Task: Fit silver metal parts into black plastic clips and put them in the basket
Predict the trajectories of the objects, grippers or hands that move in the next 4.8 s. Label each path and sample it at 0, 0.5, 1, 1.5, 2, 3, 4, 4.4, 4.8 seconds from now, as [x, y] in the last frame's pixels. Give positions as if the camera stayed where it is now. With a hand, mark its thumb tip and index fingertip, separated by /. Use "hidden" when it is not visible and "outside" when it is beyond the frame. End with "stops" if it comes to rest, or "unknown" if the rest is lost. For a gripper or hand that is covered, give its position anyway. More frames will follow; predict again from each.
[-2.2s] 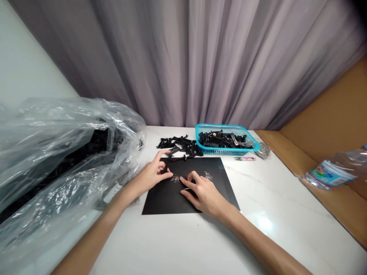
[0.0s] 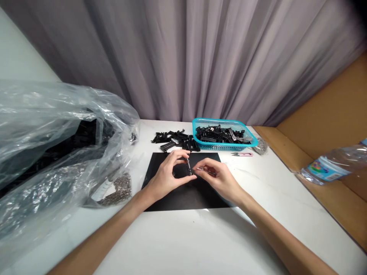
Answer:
black plastic clip: [189, 166] [188, 165] [189, 168] [192, 173] [189, 172] [188, 173] [191, 173] [191, 175] [190, 172]
left hand: [195, 177]/[190, 158] [193, 176]/[188, 154] [195, 180]/[192, 158] [194, 182]/[194, 158] [189, 178]/[191, 159] [190, 180]/[192, 166] [191, 179]/[195, 161] [193, 180]/[198, 165] [194, 181]/[196, 157]
right hand: [196, 171]/[195, 173] [196, 170]/[197, 172] [198, 170]/[197, 172] [201, 170]/[204, 173] [199, 180]/[198, 180] [193, 182]/[191, 183] [194, 181]/[196, 182] [193, 182]/[197, 184] [198, 181]/[196, 181]

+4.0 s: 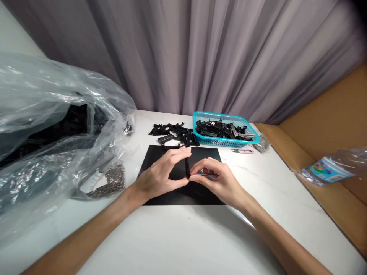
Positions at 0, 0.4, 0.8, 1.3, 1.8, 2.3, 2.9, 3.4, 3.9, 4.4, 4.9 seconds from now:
black plastic clip: [188, 167] [187, 170] [187, 167] [188, 163] [188, 166] [187, 168] [185, 159] [186, 161] [189, 171] [191, 172] [192, 174]
thin silver metal pin tool: hidden hidden hidden [212, 159] [197, 172] [194, 175] hidden hidden [209, 165] [213, 160] [208, 166]
left hand: [188, 174]/[193, 155] [190, 176]/[196, 159] [190, 176]/[194, 151] [194, 177]/[192, 152] [195, 183]/[191, 158] [194, 185]/[189, 163] [191, 173]/[188, 150] [194, 173]/[191, 152] [193, 184]/[194, 163] [190, 183]/[196, 160] [191, 187]/[194, 164]
right hand: [191, 176]/[192, 178] [189, 177]/[193, 180] [195, 176]/[193, 177] [210, 153]/[205, 164] [203, 166]/[200, 171] [198, 171]/[193, 175] [216, 154]/[207, 156] [208, 163]/[202, 163] [212, 165]/[201, 164] [213, 162]/[209, 162] [207, 171]/[211, 170]

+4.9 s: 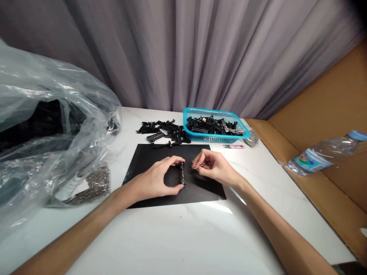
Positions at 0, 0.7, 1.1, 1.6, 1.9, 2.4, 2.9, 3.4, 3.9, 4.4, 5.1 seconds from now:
right hand: [197, 170]/[202, 168] [193, 169]/[192, 165] [191, 169]/[187, 166] [190, 166]/[190, 163] [190, 164]/[191, 165] [192, 165]/[193, 166] [192, 164]/[192, 164] [191, 165]/[193, 165] [191, 165]/[193, 165] [194, 166]/[195, 165] [193, 163]/[190, 165]

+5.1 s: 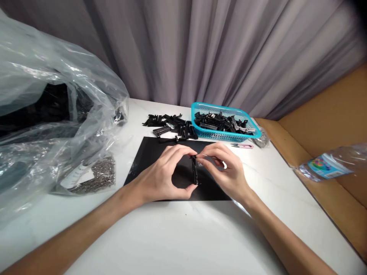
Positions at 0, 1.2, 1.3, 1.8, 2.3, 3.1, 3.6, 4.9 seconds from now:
thin silver metal pin tool: hidden [201, 164] [199, 166] [197, 165] [192, 173] [204, 160] [212, 155] [204, 156]
right hand: [202, 159]/[198, 160] [204, 161]/[196, 160] [203, 162]/[195, 160] [201, 161]/[194, 160] [198, 164]/[190, 163] [201, 159]/[195, 159] [211, 148]/[203, 160] [199, 152]/[191, 162]

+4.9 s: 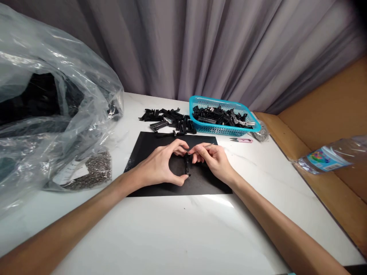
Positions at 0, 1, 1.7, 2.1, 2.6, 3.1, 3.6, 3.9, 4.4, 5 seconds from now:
black plastic clip: [187, 163] [187, 161] [188, 161] [187, 162] [187, 163] [195, 149] [203, 110] hidden hidden hidden
thin silver metal pin tool: [202, 150] [212, 144] hidden hidden hidden hidden hidden hidden hidden hidden
left hand: [187, 177]/[190, 150] [187, 175]/[187, 149] [188, 176]/[190, 146] [188, 176]/[188, 149] [186, 176]/[188, 150] [168, 141]/[169, 135] [159, 137]/[163, 136] [167, 131]/[171, 123] [172, 137]/[176, 132] [161, 142]/[164, 138]
right hand: [196, 146]/[189, 157] [209, 140]/[205, 156] [187, 156]/[189, 170] [187, 156]/[187, 170] [185, 158]/[190, 175] [195, 145]/[198, 156] [202, 108]/[201, 114] [176, 135]/[180, 148] [173, 140]/[177, 152] [212, 92]/[213, 93]

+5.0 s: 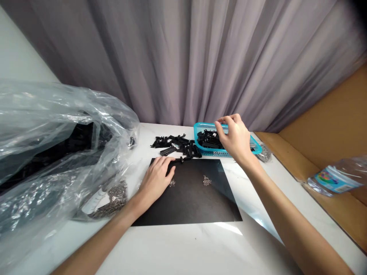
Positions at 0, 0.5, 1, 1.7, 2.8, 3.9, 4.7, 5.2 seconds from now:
black plastic clip: [176, 160] [171, 157] [167, 158] [170, 160] [173, 166] [185, 171] [192, 176] [191, 175]
thin silver metal pin tool: hidden hidden [181, 191] [183, 195] [192, 196] hidden [202, 181] [202, 183]
left hand: [174, 166]/[175, 162] [171, 158]/[174, 158] [171, 158]/[173, 158] [174, 161]/[175, 160] [177, 164]/[179, 156] [192, 185]/[190, 159] [192, 185]/[194, 163] [189, 183]/[193, 163]
right hand: [216, 123]/[217, 122] [191, 187]/[185, 179] [180, 193]/[177, 188] [180, 193]/[176, 189] [186, 199]/[181, 183] [195, 181]/[195, 185] [196, 183]/[196, 183] [194, 187]/[194, 188]

